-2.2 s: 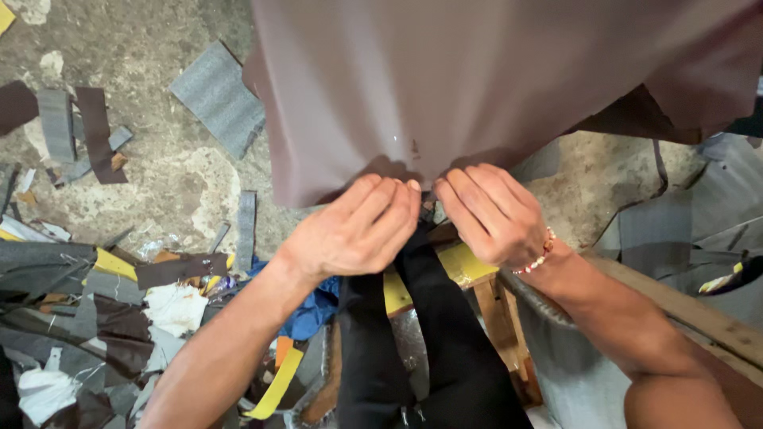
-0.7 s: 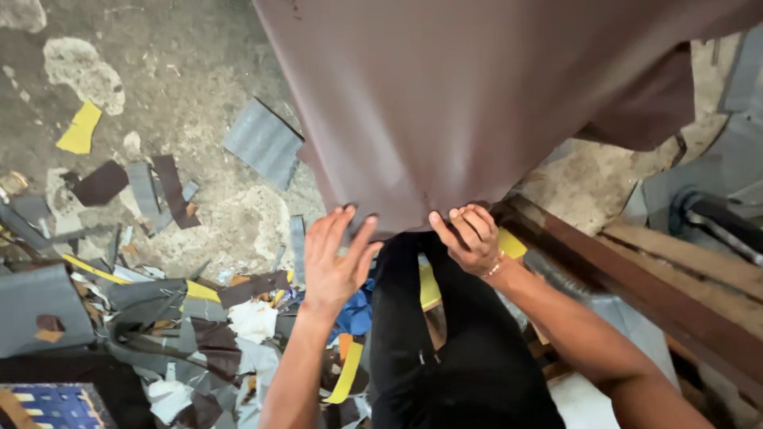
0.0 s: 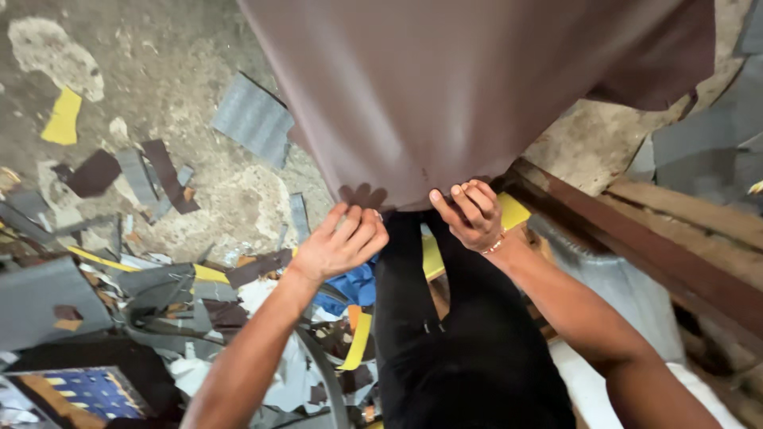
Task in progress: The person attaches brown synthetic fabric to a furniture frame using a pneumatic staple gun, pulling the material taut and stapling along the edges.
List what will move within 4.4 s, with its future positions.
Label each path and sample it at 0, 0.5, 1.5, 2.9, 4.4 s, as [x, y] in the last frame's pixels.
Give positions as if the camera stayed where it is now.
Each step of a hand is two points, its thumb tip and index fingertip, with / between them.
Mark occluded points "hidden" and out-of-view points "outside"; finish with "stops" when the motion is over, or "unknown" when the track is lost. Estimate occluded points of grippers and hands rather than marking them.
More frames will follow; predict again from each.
brown synthetic leather sheet: [447, 89] [428, 81] outside outside outside
teal pneumatic staple gun with blue hose: hidden hidden outside [420, 176] [464, 193]
left hand: [369, 221]/[373, 218] [335, 226]/[344, 219] [412, 203]/[395, 133] [391, 174]/[432, 153] [444, 193]/[485, 185]
right hand: [454, 197]/[432, 196] [451, 200]/[432, 195] [445, 212]/[430, 207] [445, 209]/[443, 198] [434, 212]/[447, 204]

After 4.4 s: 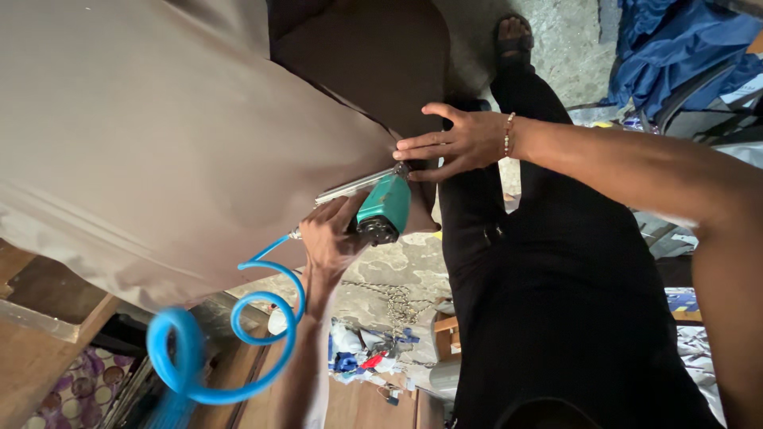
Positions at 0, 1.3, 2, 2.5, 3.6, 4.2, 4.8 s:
brown synthetic leather sheet: [161, 143] [160, 144] [155, 190] [212, 202] [173, 218] [129, 258] [133, 190]
teal pneumatic staple gun with blue hose: [376, 209] [356, 243] [365, 230] [381, 217] [347, 295] [360, 282] [399, 326]
left hand: [377, 223]/[368, 190] [352, 264]/[340, 238] [366, 237]/[352, 218] [370, 220]/[369, 204] [354, 303]/[342, 286] [368, 288]/[351, 276] [411, 317]/[388, 284]
right hand: [437, 157]/[409, 179] [430, 193]/[419, 179] [414, 190]/[430, 160] [418, 199]/[429, 160] [408, 176]/[421, 152] [385, 156]/[402, 141] [422, 252]/[407, 246]

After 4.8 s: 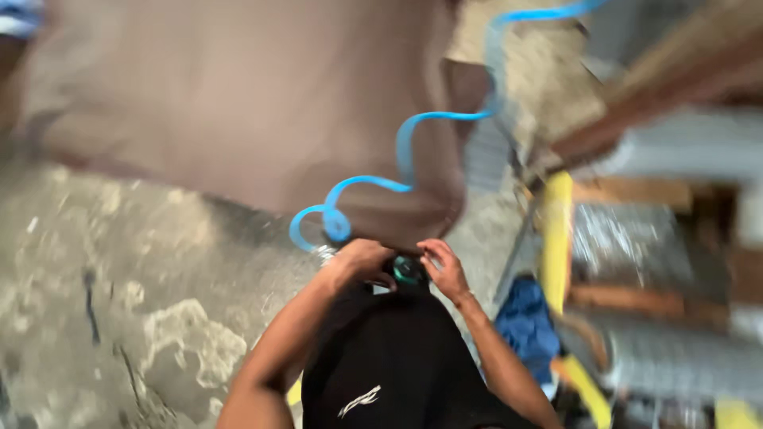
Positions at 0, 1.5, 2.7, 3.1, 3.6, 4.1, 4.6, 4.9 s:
brown synthetic leather sheet: [244, 101] [244, 101] [249, 107] [242, 116] [236, 108] [209, 114] [185, 74] [178, 49]
teal pneumatic staple gun with blue hose: [405, 271] [93, 123] [83, 129] [93, 75] [69, 71] [48, 92] stops
left hand: [391, 289]/[394, 258] outside [23, 61]/[47, 76] [46, 76]/[62, 96] [53, 80]/[68, 98] [65, 88]/[71, 83] [30, 49]/[29, 55] outside
right hand: [423, 263]/[419, 251] [109, 132]/[120, 134] [92, 137]/[106, 152] [101, 85]/[112, 99] [75, 76]/[92, 95] [36, 101]/[54, 104] [11, 129]/[37, 154] outside

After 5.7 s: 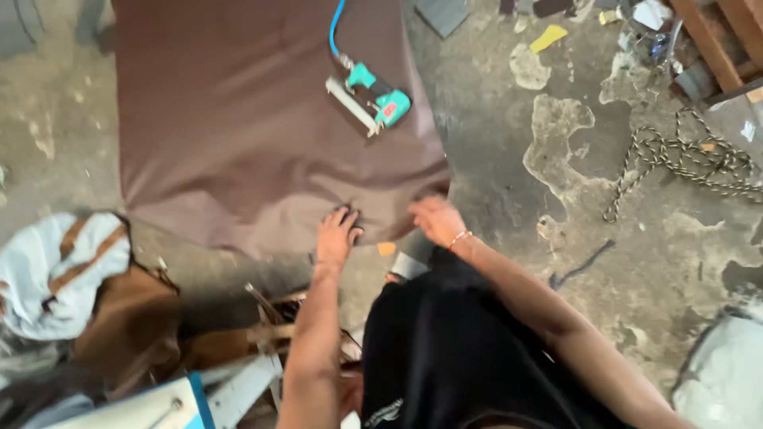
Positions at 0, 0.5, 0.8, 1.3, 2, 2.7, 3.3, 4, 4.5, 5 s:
brown synthetic leather sheet: [268, 113] [261, 125] [260, 130] [264, 140] [266, 144] [274, 157] [311, 174] [328, 186] [299, 173] [266, 105]
left hand: [361, 234]/[356, 211] [363, 224]/[360, 205] [357, 216]/[357, 205] [352, 206]/[352, 195] [344, 224]/[349, 206] [351, 224]/[354, 200] [350, 216]/[351, 198] [357, 227]/[358, 212] [367, 239]/[360, 215] [357, 244]/[360, 218]
right hand: [415, 216]/[410, 203] [397, 214]/[395, 208] [393, 215]/[389, 201] [390, 203]/[386, 189] [405, 211]/[396, 206] [383, 212]/[370, 199] [381, 204]/[371, 196] [384, 214]/[378, 209] [386, 223]/[371, 207] [381, 239]/[370, 211]

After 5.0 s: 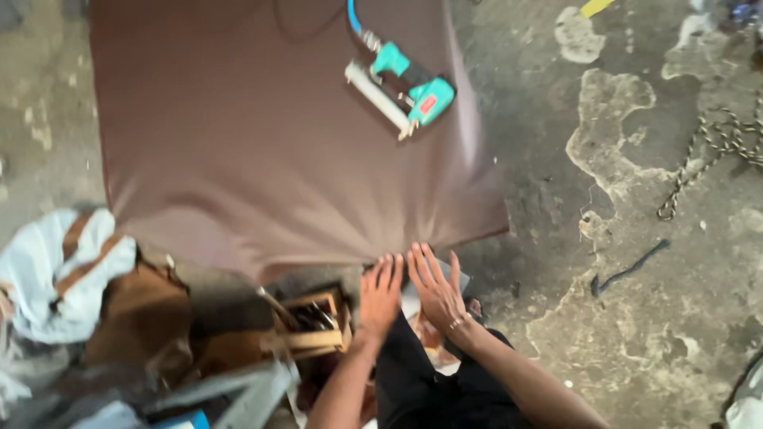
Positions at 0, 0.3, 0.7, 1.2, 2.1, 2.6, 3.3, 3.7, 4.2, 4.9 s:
brown synthetic leather sheet: [286, 125] [258, 69] [275, 72] [304, 125] [321, 179] [327, 193] [334, 194] [340, 196] [343, 202] [346, 197]
teal pneumatic staple gun with blue hose: [403, 91] [403, 91] [401, 91] [348, 202] [389, 295] [394, 300] [400, 299] [403, 300] [409, 302] [410, 302]
left hand: [393, 285]/[397, 257] [396, 276]/[393, 247] [381, 85]/[408, 57] [368, 214]/[360, 214] [416, 299]/[412, 314] [412, 303]/[413, 295] [418, 308]/[423, 294] [421, 307]/[423, 296] [426, 303]/[427, 299] [427, 306]/[429, 300]
right hand: [424, 285]/[411, 253] [413, 286]/[402, 248] [410, 290]/[396, 262] [413, 269]/[401, 256] [406, 280]/[394, 274] [404, 282]/[397, 278] [409, 286]/[404, 284] [415, 281]/[414, 276] [420, 289]/[415, 283] [424, 281]/[421, 275]

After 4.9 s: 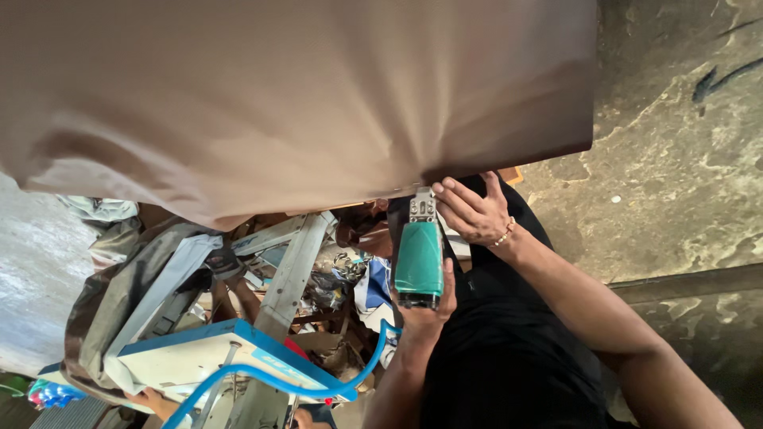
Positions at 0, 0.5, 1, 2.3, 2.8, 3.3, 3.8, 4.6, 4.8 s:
brown synthetic leather sheet: [292, 95] [303, 94] [285, 96] outside outside outside outside outside outside
teal pneumatic staple gun with blue hose: [420, 253] [430, 246] [428, 240] [446, 120] [432, 125] [442, 131] [457, 126] stops
left hand: [443, 261]/[446, 257] [455, 252]/[452, 252] [458, 253]/[444, 251] [427, 180]/[455, 138] [449, 192]/[443, 142] [404, 236]/[396, 199] [39, 185]/[47, 185] [183, 195]/[196, 173] [197, 206]/[195, 184]
right hand: [442, 205]/[437, 199] [446, 205]/[446, 204] [448, 208]/[443, 202] [533, 146]/[542, 141] outside outside [394, 153]/[432, 128] [162, 207]/[122, 180] [173, 206]/[132, 176]

